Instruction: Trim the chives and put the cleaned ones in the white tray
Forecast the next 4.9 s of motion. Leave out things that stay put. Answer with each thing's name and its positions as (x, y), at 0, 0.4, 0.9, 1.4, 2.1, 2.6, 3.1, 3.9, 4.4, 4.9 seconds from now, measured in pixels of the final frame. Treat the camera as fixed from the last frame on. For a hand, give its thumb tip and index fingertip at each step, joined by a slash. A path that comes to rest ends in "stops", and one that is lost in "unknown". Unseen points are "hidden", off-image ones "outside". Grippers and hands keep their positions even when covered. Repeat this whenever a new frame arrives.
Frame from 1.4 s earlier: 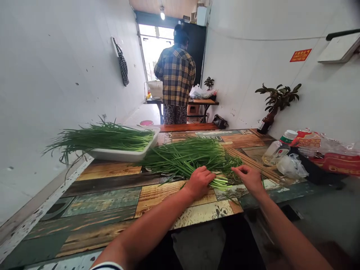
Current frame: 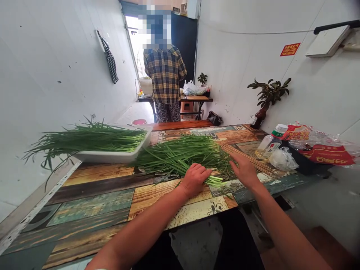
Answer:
bunch of chives: (192, 173) (192, 173) (191, 173) (193, 172) (193, 173) (193, 173) (195, 174) (161, 139) (114, 98) (33, 76)
left hand: (207, 177)/(211, 173) (206, 178)/(210, 174) (205, 177)/(210, 173) (208, 175)/(211, 170) (210, 175)/(210, 172) (210, 174)/(211, 170) (211, 176)/(214, 168) (153, 114)/(155, 118) (61, 46)/(75, 58) (89, 86)/(95, 91)
right hand: (229, 160)/(227, 157) (220, 156)/(220, 156) (219, 157)/(219, 158) (224, 176)/(223, 178) (234, 161)/(229, 164) (219, 176)/(216, 176) (218, 167)/(213, 162) (192, 155)/(191, 146) stops

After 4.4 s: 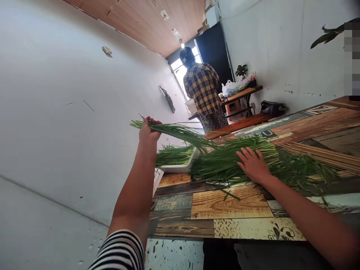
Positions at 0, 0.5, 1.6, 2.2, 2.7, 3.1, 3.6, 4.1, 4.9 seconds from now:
bunch of chives: (168, 130) (138, 133) (169, 155) hidden hidden hidden hidden hidden hidden
bunch of chives: hidden hidden hidden hidden hidden hidden (244, 160) (233, 179) (235, 179)
left hand: (144, 115)/(148, 118) (157, 128)/(160, 130) (185, 150)/(185, 146) (231, 182)/(226, 158) (228, 172)/(221, 154) (252, 182)/(254, 183) (248, 175)/(252, 173) (260, 184)/(263, 181) (259, 184)/(259, 186)
right hand: (240, 162)/(237, 153) (240, 162)/(238, 153) (238, 161)/(235, 151) (267, 141)/(263, 141) (262, 140)/(259, 144) (279, 145)/(277, 148) (276, 150)/(280, 153) (270, 178)/(277, 179) (297, 176)/(309, 185)

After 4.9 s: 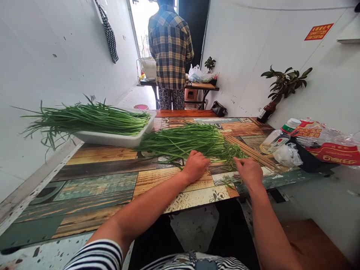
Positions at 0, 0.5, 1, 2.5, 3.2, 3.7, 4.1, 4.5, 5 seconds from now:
left hand: (211, 163)/(209, 165) (210, 163)/(208, 163) (211, 162)/(209, 163) (210, 165)/(203, 167) (210, 160)/(212, 157) (214, 166)/(219, 160) (215, 169)/(219, 164) (214, 164)/(215, 162) (212, 162)/(213, 161)
right hand: (234, 158)/(237, 164) (218, 163)/(215, 163) (227, 157)/(222, 156) (224, 149)/(221, 147) (224, 156)/(222, 155) (223, 168)/(221, 167) (222, 164)/(223, 164) (222, 165)/(223, 166) (239, 153)/(239, 151)

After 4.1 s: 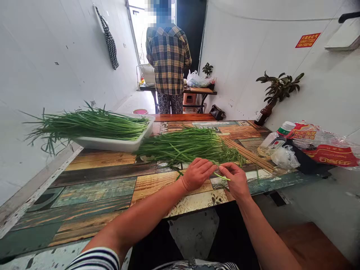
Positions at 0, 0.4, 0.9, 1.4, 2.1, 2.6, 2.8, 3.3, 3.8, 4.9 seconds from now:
bunch of chives: (194, 165) (194, 162) (191, 163) (192, 163) (186, 161) (184, 161) (184, 161) (189, 163) stops
left hand: (212, 172)/(217, 168) (211, 168)/(213, 165) (209, 166)/(210, 164) (209, 166)/(211, 164) (205, 161)/(205, 158) (200, 161)/(204, 158) (201, 161)/(205, 155) (208, 165)/(212, 162) (205, 164)/(210, 164) (206, 166)/(208, 166)
right hand: (220, 167)/(220, 167) (219, 168)/(220, 169) (236, 156)/(236, 154) (219, 163)/(218, 165) (226, 152)/(226, 154) (222, 150)/(223, 151) (225, 148)/(224, 150) (216, 165)/(215, 163) (228, 158)/(227, 152) (222, 149)/(222, 148)

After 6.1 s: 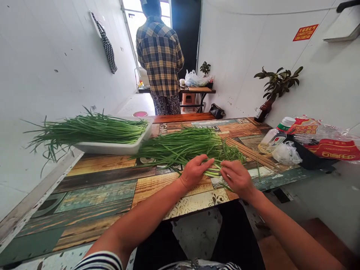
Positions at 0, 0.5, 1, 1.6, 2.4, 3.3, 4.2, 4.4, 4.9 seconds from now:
left hand: (206, 166)/(213, 161) (207, 169)/(211, 166) (210, 171)/(211, 169) (204, 164)/(208, 162) (207, 168)/(213, 166) (205, 168)/(211, 167) (203, 162)/(206, 159) (202, 163)/(206, 160) (206, 165)/(212, 159)
right hand: (222, 173)/(218, 172) (221, 175)/(216, 172) (221, 174)/(219, 176) (221, 163)/(219, 165) (218, 167)/(217, 167) (218, 161)/(217, 170) (221, 150)/(222, 153) (220, 151)/(219, 151) (219, 166)/(217, 168)

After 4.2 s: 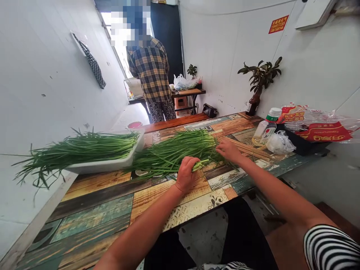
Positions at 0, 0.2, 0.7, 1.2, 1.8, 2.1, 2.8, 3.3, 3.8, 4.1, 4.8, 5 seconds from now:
left hand: (197, 165)/(200, 162) (197, 167)/(200, 163) (201, 168)/(206, 161) (205, 171)/(205, 170) (204, 171)/(206, 165) (205, 171)/(205, 169) (204, 171)/(206, 168) (204, 170)/(206, 163) (205, 172)/(207, 168) (204, 172)/(206, 168) (201, 169)/(205, 164) (201, 168)/(204, 160)
right hand: (215, 150)/(216, 153) (214, 151)/(214, 151) (212, 167)/(211, 169) (215, 162)/(213, 158) (225, 147)/(224, 150) (216, 146)/(217, 145) (216, 148)/(217, 149) (211, 162)/(213, 167) (218, 161)/(216, 162) (211, 168)/(207, 166) (215, 152)/(217, 153) (219, 166)/(222, 169)

